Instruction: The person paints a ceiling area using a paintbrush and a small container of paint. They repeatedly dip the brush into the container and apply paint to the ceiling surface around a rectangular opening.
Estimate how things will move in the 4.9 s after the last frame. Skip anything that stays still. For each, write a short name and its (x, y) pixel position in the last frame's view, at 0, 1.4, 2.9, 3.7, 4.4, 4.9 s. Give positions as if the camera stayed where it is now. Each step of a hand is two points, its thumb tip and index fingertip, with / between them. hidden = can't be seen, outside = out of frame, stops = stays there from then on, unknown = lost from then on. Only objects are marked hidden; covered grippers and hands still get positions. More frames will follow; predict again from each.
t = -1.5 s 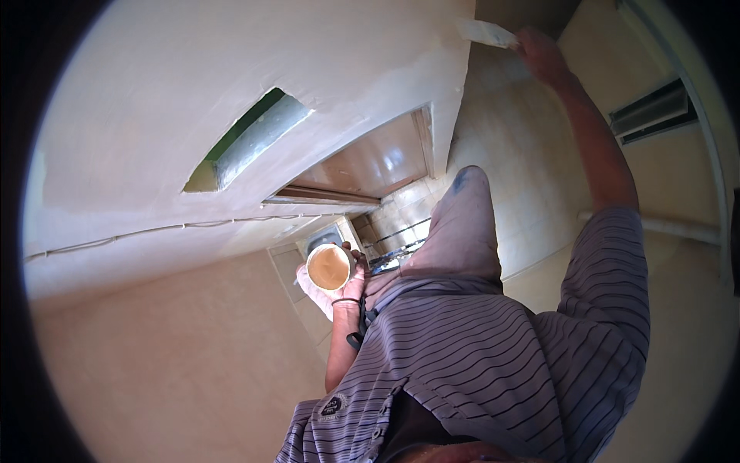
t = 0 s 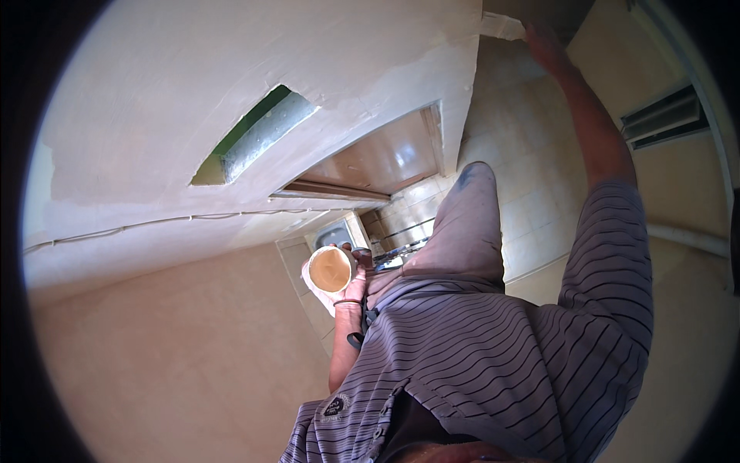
paintbrush with orange-tipped handle: (518, 31) (500, 79) (476, 72) (438, 84) (424, 79) (513, 50)
right hand: (530, 36)/(527, 29) (496, 87)/(492, 94) (477, 74)/(473, 79) (451, 95)/(450, 80) (430, 93)/(437, 75) (507, 64)/(512, 54)

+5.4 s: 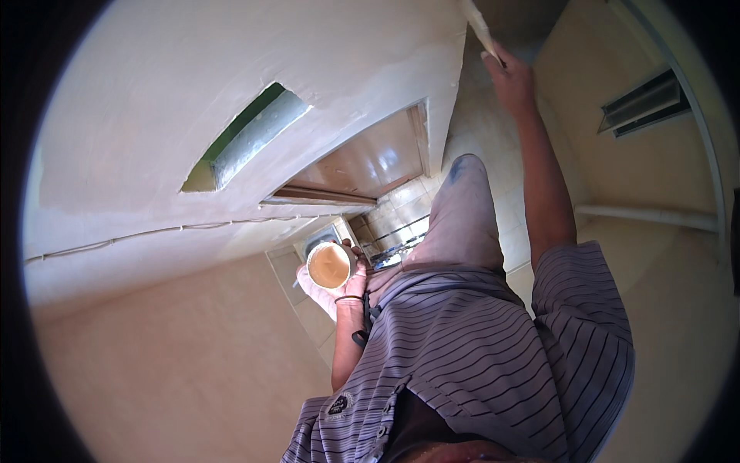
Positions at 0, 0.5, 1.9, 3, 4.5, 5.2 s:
paintbrush with orange-tipped handle: (487, 41) (474, 50) (420, 173) (424, 175) (425, 178) (379, 216)
small white paint container: (330, 266) (332, 263) (337, 258) (339, 251) (335, 243) (360, 224)
left hand: (315, 262)/(329, 242) (316, 260)/(331, 240) (319, 257)/(330, 240) (319, 254)/(333, 236) (321, 241)/(340, 221) (329, 226)/(348, 208)
right hand: (484, 59)/(487, 45) (477, 63)/(479, 53) (421, 182)/(418, 157) (439, 157)/(428, 168) (435, 172)/(429, 170) (380, 215)/(382, 204)

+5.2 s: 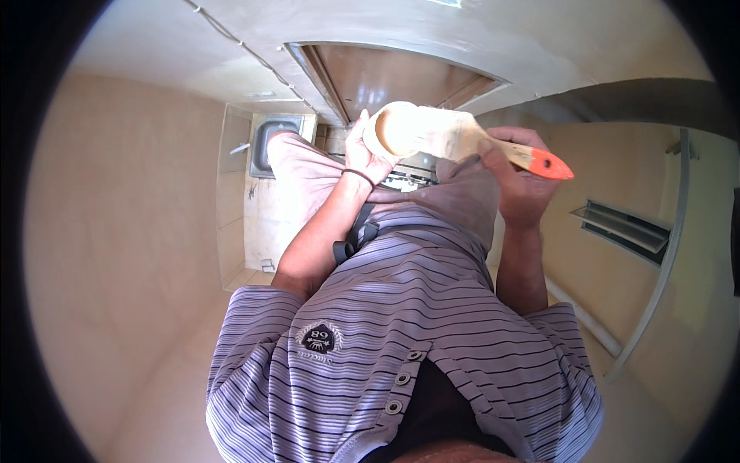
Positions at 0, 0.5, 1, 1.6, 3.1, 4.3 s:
paintbrush with orange-tipped handle: (483, 142) (423, 124) (416, 124) (436, 122) hidden hidden
small white paint container: (395, 131) (401, 129) (397, 127) (398, 127) (352, 121) (353, 118)
left hand: (364, 110)/(395, 108) (365, 109)/(394, 107) (364, 108)/(391, 106) (361, 110)/(390, 105) (325, 118)/(349, 108) (321, 116)/(348, 106)
right hand: (486, 143)/(494, 136) (419, 128)/(428, 121) (407, 128)/(416, 123) (422, 126)/(434, 122) unknown

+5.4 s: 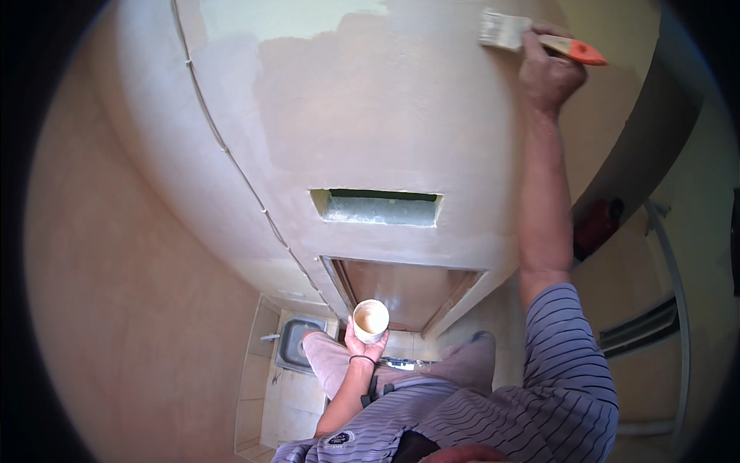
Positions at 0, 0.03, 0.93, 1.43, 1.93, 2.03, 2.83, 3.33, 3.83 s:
paintbrush with orange-tipped handle: (538, 39) (551, 43) (658, 78) (561, 61) (652, 92) (613, 81) (598, 92) (670, 60) (647, 102)
right hand: (520, 26)/(521, 25) (534, 29)/(535, 28) (650, 67)/(654, 66) (550, 59)/(554, 54) (651, 79)/(655, 81) (619, 81)/(621, 79) (602, 90)/(600, 88) (662, 45)/(665, 45) (639, 95)/(641, 94)

